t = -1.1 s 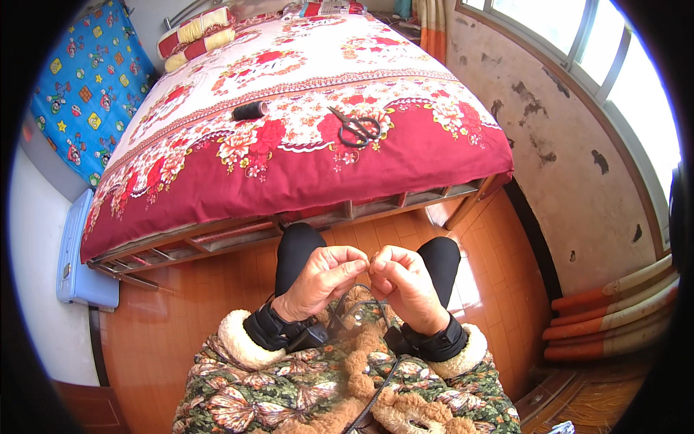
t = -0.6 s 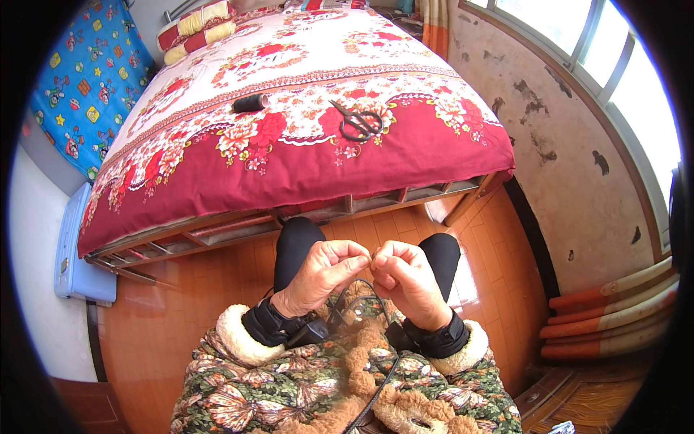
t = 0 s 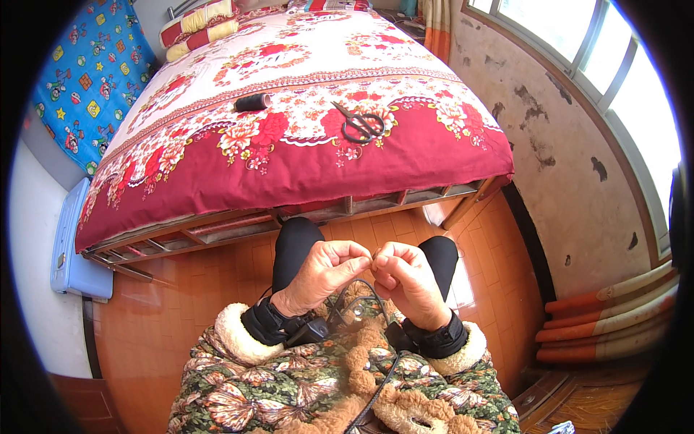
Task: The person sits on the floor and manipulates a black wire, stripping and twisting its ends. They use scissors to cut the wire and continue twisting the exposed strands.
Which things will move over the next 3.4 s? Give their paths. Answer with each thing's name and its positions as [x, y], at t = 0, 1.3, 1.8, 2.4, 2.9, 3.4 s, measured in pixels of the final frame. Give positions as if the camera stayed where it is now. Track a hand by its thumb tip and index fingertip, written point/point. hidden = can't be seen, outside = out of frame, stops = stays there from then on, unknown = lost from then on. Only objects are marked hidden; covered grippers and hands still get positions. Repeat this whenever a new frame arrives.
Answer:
left hand: [366, 259]/[372, 263] [363, 266]/[373, 270] [362, 268]/[372, 272] [360, 269]/[370, 273] stops
right hand: [381, 255]/[382, 268] [380, 259]/[383, 275] [378, 262]/[379, 278] [375, 268]/[376, 279] stops

